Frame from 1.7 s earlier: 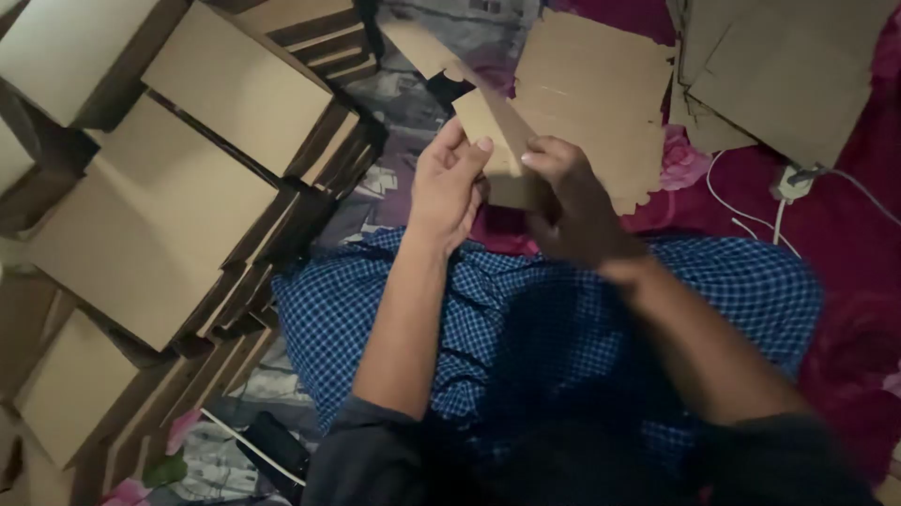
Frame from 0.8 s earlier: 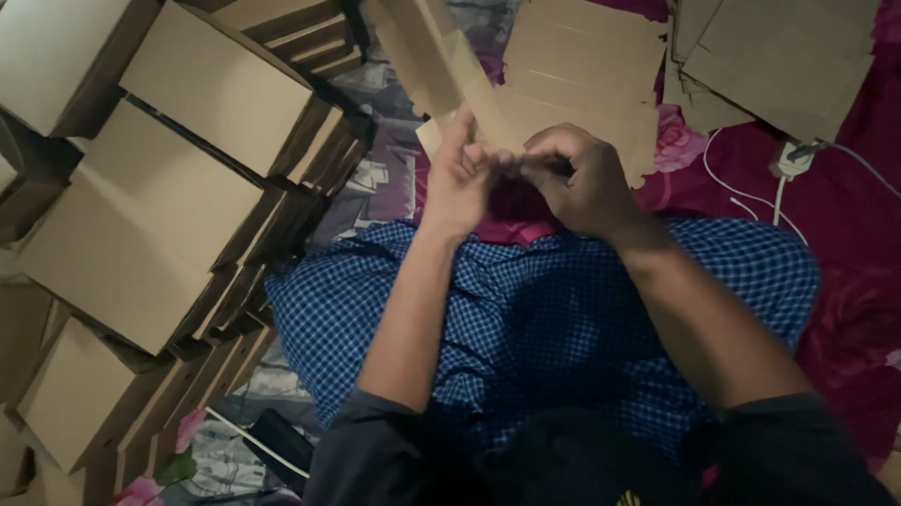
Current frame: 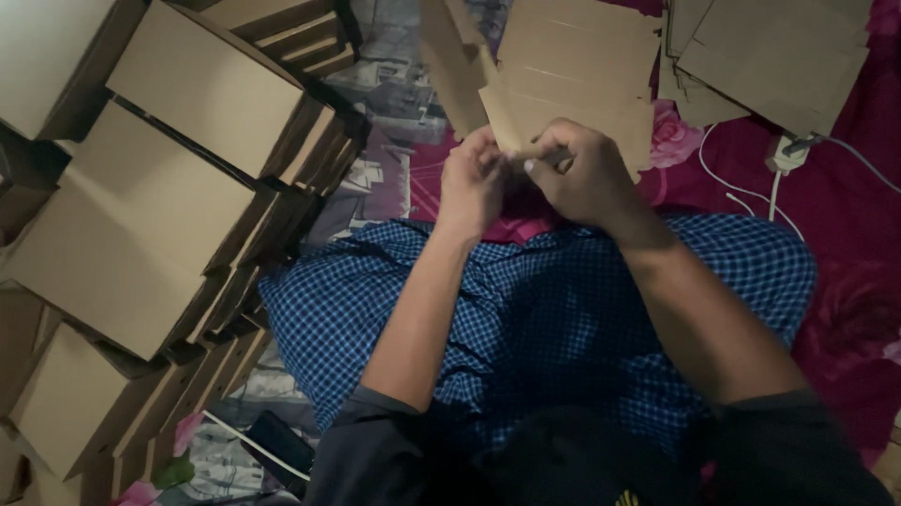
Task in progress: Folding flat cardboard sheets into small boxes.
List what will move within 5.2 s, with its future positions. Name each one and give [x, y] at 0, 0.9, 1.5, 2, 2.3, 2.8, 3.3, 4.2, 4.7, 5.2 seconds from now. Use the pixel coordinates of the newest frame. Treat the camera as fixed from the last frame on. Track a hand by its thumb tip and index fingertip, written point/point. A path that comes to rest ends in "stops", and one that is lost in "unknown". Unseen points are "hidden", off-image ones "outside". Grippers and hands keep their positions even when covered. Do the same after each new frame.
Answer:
brown cardboard folding box: [481, 91] [483, 93] [488, 92] [476, 90] [473, 90] [468, 88] [520, 66] [462, 136] [476, 136] [487, 132]
left hand: [509, 152]/[511, 126] [526, 155]/[518, 118] [523, 158]/[522, 117] [530, 158]/[527, 121] [519, 159]/[514, 122] [519, 163]/[511, 118] [546, 183]/[532, 136] [459, 128]/[455, 104] [472, 146]/[465, 121] [486, 149]/[483, 145]
right hand: [532, 158]/[538, 156] [540, 153]/[548, 151] [550, 149]/[555, 147] [545, 153]/[549, 133] [545, 145]/[545, 132] [537, 156]/[531, 133] [531, 144]/[560, 106] [500, 203]/[495, 114] [507, 174]/[499, 154] [528, 149]/[533, 149]

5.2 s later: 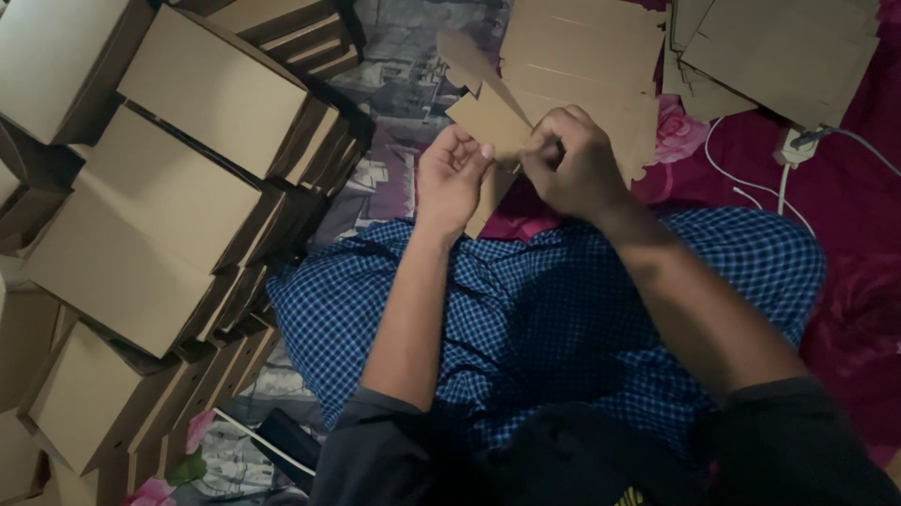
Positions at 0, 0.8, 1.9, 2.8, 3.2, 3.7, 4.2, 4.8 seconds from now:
brown cardboard folding box: [490, 129] [498, 146] [500, 169] [509, 166] [502, 150] [514, 152] stops
left hand: [489, 147]/[486, 142] [500, 155]/[503, 151] [491, 172]/[497, 159] [500, 156]/[503, 154] [513, 158]/[516, 154] [503, 152]/[501, 146] [501, 154]/[498, 147] [508, 163]/[517, 153]
right hand: [531, 146]/[536, 145] [516, 165]/[549, 128] [534, 144]/[523, 125] [521, 153]/[536, 132] [521, 150]/[546, 129] [527, 136]/[542, 113] [519, 144]/[544, 112] [518, 183]/[539, 119]

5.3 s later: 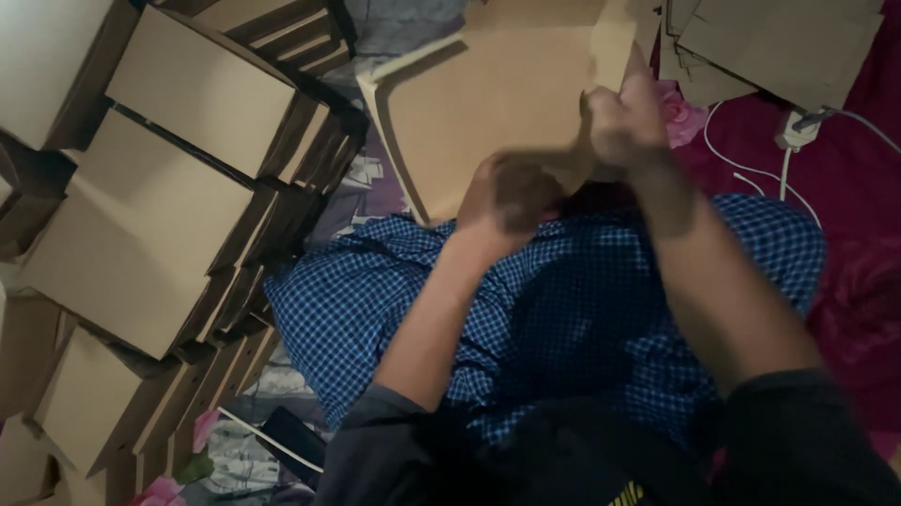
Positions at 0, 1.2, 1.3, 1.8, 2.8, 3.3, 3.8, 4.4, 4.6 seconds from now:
brown cardboard folding box: [493, 110] [451, 110] [451, 110] [457, 105] [455, 107] [491, 130] [477, 139] [487, 132] [494, 137]
left hand: [562, 214]/[553, 200] [481, 135]/[483, 137] [482, 135]/[481, 141] [490, 146]/[493, 135] [510, 182]/[526, 112] [506, 167]/[513, 144] [490, 148]/[488, 124] [495, 153]/[482, 128] [506, 150]/[474, 127]
right hand: [590, 84]/[586, 33] [516, 138]/[530, 140] [516, 141]/[532, 141] [499, 154]/[525, 127] [528, 133]/[528, 117] [537, 116]/[530, 110] [492, 149]/[491, 132] [506, 136]/[535, 119] [519, 135]/[543, 116]

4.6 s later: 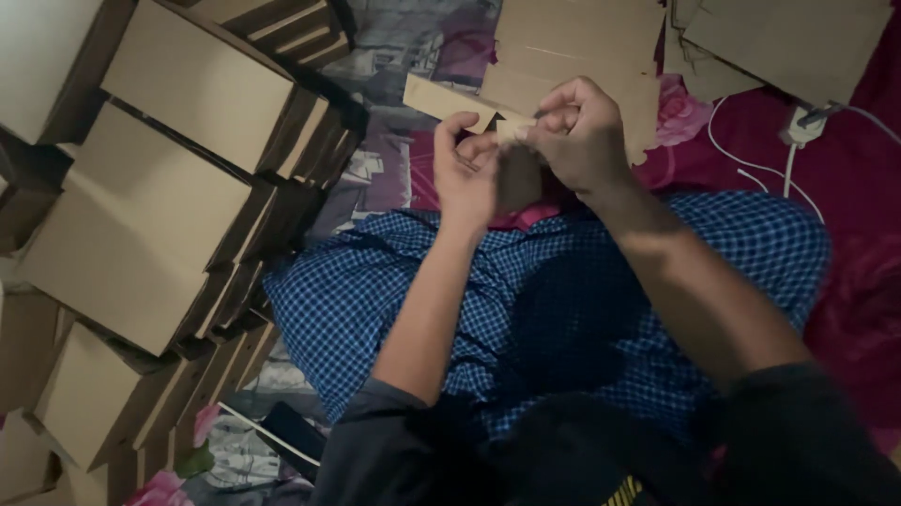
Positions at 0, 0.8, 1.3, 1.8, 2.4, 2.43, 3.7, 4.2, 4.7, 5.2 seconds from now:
brown cardboard folding box: [496, 134] [496, 137] [500, 138] [488, 145] [482, 147] [482, 147] [480, 145] [480, 105] [537, 119] [496, 127]
left hand: [508, 147]/[475, 123] [491, 135]/[456, 117] [501, 139]/[473, 110] [472, 135]/[459, 113] [469, 132]/[443, 107] [467, 133]/[444, 108] [468, 145]/[458, 142] [525, 176]/[502, 126] [494, 178]/[495, 175] [417, 180]/[379, 141]
right hand: [520, 131]/[544, 113] [507, 136]/[537, 102] [501, 162]/[526, 126] [507, 138]/[483, 110] [501, 151]/[488, 117] [500, 152]/[489, 122] [499, 154]/[495, 121] [526, 124]/[508, 103] [619, 43]/[600, 28] [570, 96]/[558, 100]

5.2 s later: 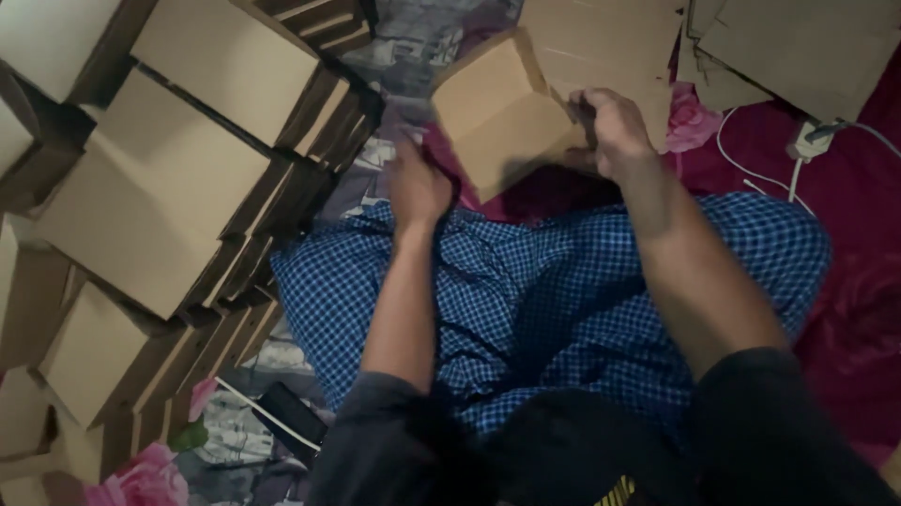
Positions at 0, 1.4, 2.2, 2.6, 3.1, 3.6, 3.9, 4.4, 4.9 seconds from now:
brown cardboard folding box: [510, 118] [494, 113] [497, 145] [499, 149] [499, 148] [503, 147] [511, 158] [493, 155] [280, 27]
left hand: [429, 166]/[394, 126] [428, 144]/[419, 116] [439, 150]/[444, 155] [442, 149]/[431, 146] [441, 147]/[437, 137] [445, 145]/[443, 136] [445, 136]/[444, 124] [423, 111]/[424, 99] [459, 205]/[469, 205]
right hand: [583, 91]/[571, 94] [559, 120]/[566, 87] [555, 131]/[557, 122] [556, 128]/[557, 121] [560, 130]/[555, 123] [554, 128]/[555, 115] [560, 106]/[557, 96] [530, 132]/[532, 97] [367, 28]/[377, 14]

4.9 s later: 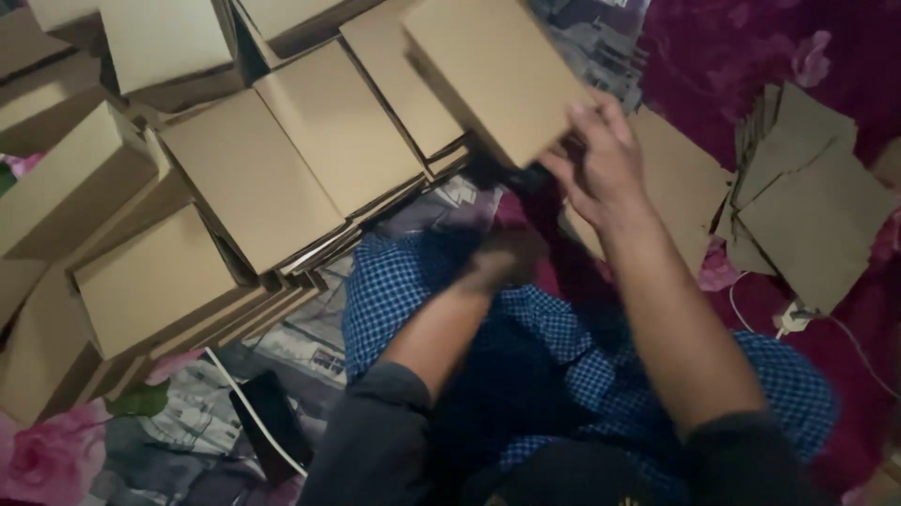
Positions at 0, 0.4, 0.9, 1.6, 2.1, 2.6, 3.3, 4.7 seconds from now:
brown cardboard folding box: [496, 73] [421, 69] [423, 60] stops
flat die-cut cardboard sheet: [662, 190] [662, 190] [662, 190] [650, 188] [658, 196] [647, 222] [669, 191] [588, 155]
left hand: [526, 267]/[529, 269] [549, 264]/[543, 254] [543, 267]/[540, 253] [544, 258]/[538, 248] [578, 224]/[559, 225] [568, 220]/[591, 208] [582, 135]/[603, 98] [596, 210]/[599, 197]
right hand: [572, 108]/[575, 99] [490, 88]/[500, 86] [636, 167]/[643, 179] [607, 245]/[611, 247] [609, 243]/[609, 234] [691, 211]/[706, 194] [801, 185]/[805, 179] [614, 227]/[626, 223]

